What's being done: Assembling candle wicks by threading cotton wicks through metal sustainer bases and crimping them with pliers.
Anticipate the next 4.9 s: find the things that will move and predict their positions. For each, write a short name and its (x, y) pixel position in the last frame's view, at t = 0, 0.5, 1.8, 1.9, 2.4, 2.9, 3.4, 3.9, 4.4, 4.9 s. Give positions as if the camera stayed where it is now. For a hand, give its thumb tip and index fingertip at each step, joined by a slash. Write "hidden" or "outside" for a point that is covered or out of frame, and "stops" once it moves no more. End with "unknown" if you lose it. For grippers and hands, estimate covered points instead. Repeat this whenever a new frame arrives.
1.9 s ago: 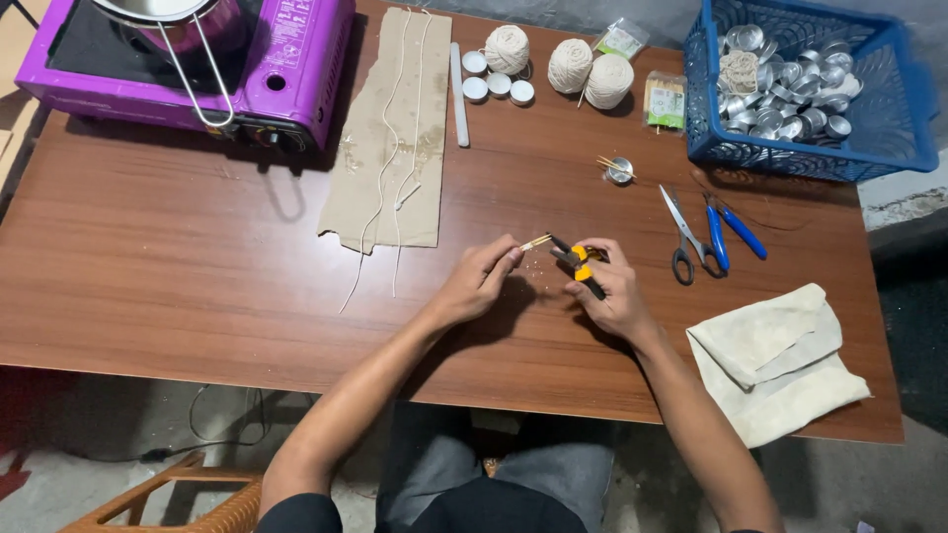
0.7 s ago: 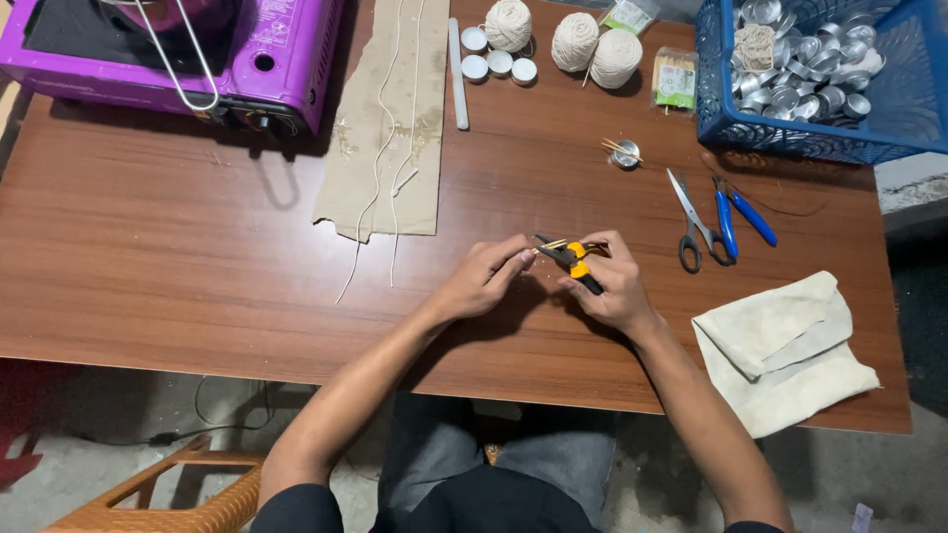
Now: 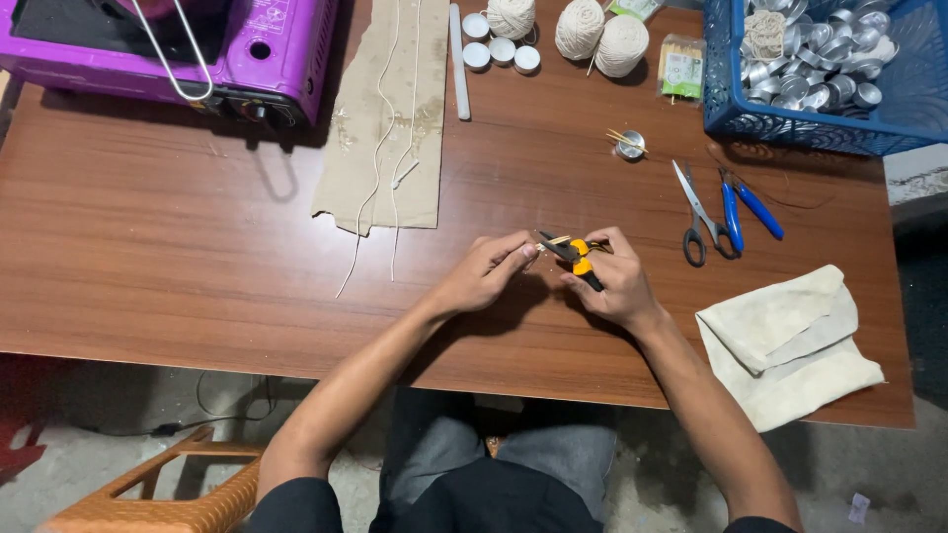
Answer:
pair of toothpicks with white wick: (544, 246) (540, 239) (538, 237) (540, 237) (538, 237) (542, 241) (545, 253) (550, 257) (552, 259) (555, 265)
left hand: (532, 248)/(527, 270) (531, 247)/(521, 264) (530, 246)/(531, 259) (530, 245)/(528, 260) (529, 243)/(529, 262) (535, 247)/(529, 267) (537, 249)/(528, 278) (542, 257)/(535, 279) (541, 260)/(542, 279) (543, 264)/(536, 287)
right hand: (555, 277)/(571, 275) (558, 273)/(570, 286) (555, 274)/(567, 267) (561, 275)/(571, 272) (571, 274)/(571, 250) (572, 278)/(565, 235) (583, 273)/(566, 233) (585, 279)/(565, 239) (585, 277)/(569, 240) (575, 271)/(572, 246)

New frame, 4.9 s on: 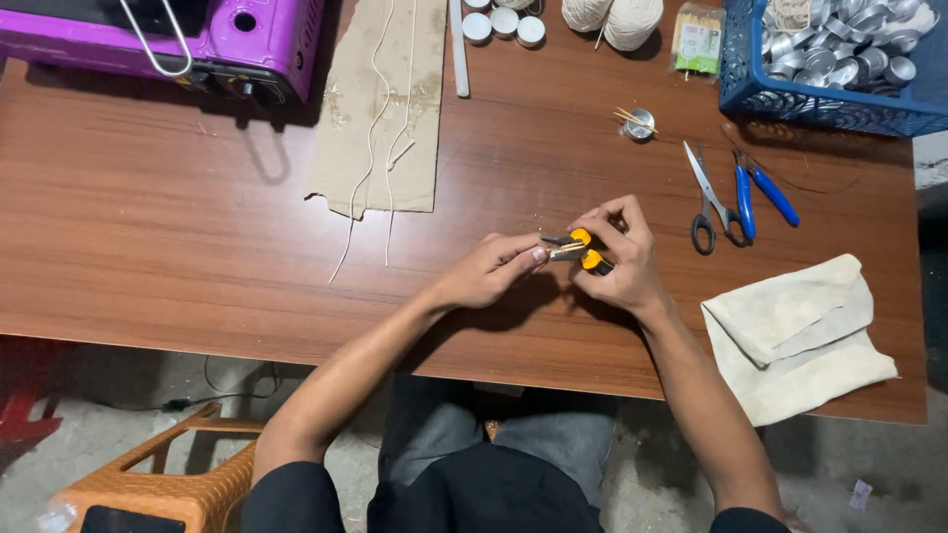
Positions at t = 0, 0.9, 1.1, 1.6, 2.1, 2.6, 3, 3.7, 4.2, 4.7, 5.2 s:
yellow and black needle-nose pliers: (584, 249) (580, 246) (580, 242) (612, 231) (618, 213) stops
left hand: (543, 250)/(535, 274) (541, 242)/(529, 274) (539, 240)/(528, 271) (532, 244)/(517, 270) (528, 242)/(529, 267) (531, 244)/(528, 272) (539, 257)/(543, 274) (543, 262)/(550, 269) (544, 263)/(546, 272) (542, 266)/(556, 266) (540, 268)/(555, 260)
right hand: (578, 257)/(574, 231) (566, 263)/(568, 231) (569, 256)/(566, 220) (598, 237)/(597, 197) (598, 220)/(623, 196) (571, 251)/(577, 219) (554, 261)/(556, 250) (556, 265)/(560, 254) stops

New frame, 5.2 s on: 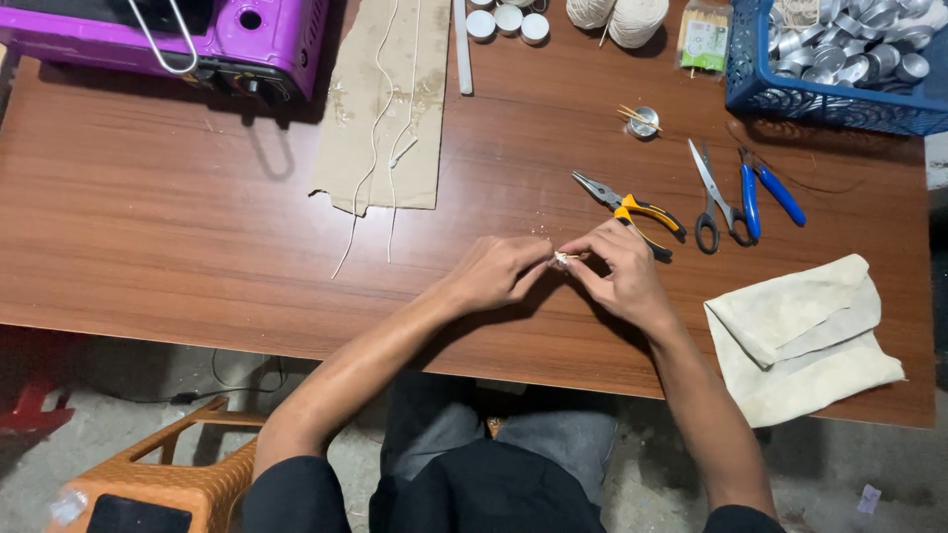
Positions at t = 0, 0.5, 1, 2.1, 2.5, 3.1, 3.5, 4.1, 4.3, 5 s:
left hand: (544, 265)/(559, 257) (546, 255)/(540, 264) (546, 255)/(536, 268) (550, 267)/(544, 269) (548, 263)/(548, 265) (548, 261)/(548, 265) (550, 260)/(541, 267) (551, 259)/(542, 267) (551, 257)/(541, 263) (550, 266)/(550, 268)

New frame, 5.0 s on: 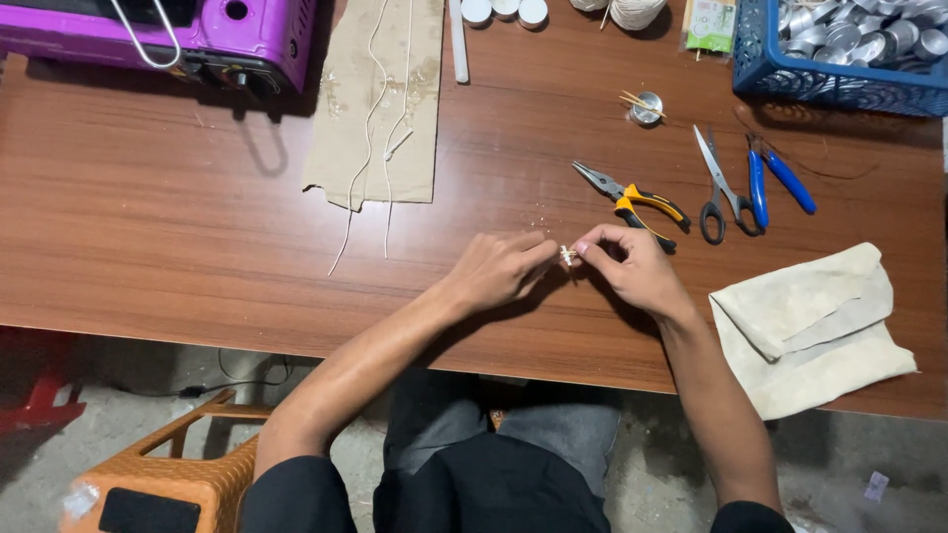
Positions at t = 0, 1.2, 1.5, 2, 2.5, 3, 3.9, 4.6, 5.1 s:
yellow and black needle-nose pliers: (625, 195) (625, 195) (625, 195) (628, 198) (639, 193) (626, 220) (603, 232) (599, 238) (599, 239)
pair of toothpicks with white wick: (566, 255) (569, 253) (566, 248) (555, 230) (550, 219) (538, 221) (541, 227) stops
left hand: (550, 260)/(549, 262) (550, 255)/(547, 261) (552, 256)/(540, 259) (542, 235)/(532, 250) (539, 220)/(532, 240) (531, 231)/(522, 238) (531, 238)/(523, 243) stops
right hand: (573, 249)/(563, 256) (574, 248)/(566, 248) (631, 204)/(628, 193) (627, 224)/(648, 187) (636, 211)/(658, 218) (615, 241)/(647, 238) (588, 250)/(632, 254) stops

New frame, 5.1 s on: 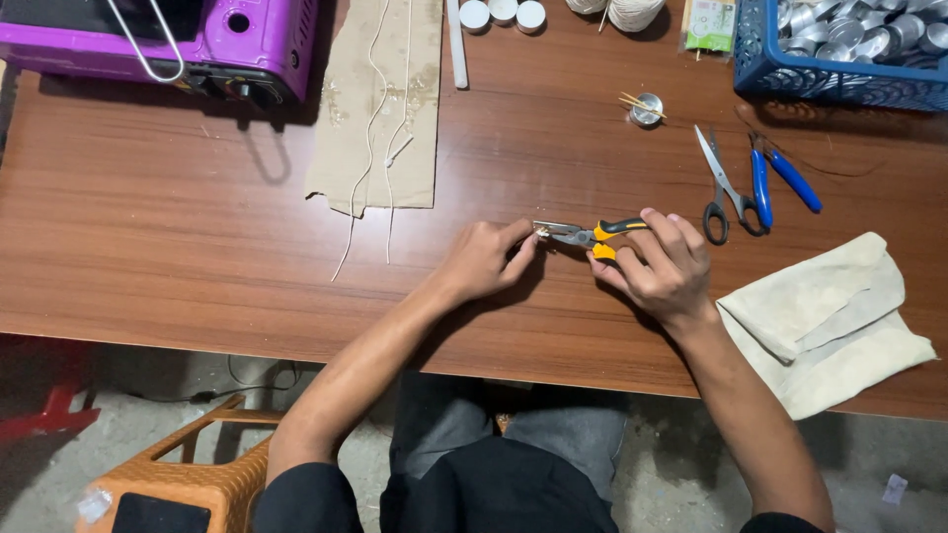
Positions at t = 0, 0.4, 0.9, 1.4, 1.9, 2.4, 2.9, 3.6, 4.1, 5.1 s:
yellow and black needle-nose pliers: (598, 241) (598, 241) (600, 245) (603, 242) (599, 244) (598, 242) (619, 219) (613, 210) stops
pair of toothpicks with white wick: (541, 232) (542, 234) (545, 234) (546, 235) (546, 237) (546, 236) (546, 226) (555, 238) stops
left hand: (534, 241)/(522, 248) (535, 244)/(522, 249) (534, 245)/(526, 248) (534, 247)/(528, 248) (535, 249)/(528, 248) (535, 246)/(527, 249) (533, 234)/(527, 244) (540, 249)/(535, 256) (551, 247)/(542, 260) (545, 239)/(533, 265)
right hand: (585, 256)/(630, 261) (587, 256)/(628, 261) (591, 260)/(631, 263) (591, 257)/(632, 260) (589, 261)/(629, 262) (588, 259)/(627, 256) (609, 235)/(639, 237) (593, 236)/(599, 218) (566, 244)/(555, 236) (565, 248)/(560, 243)

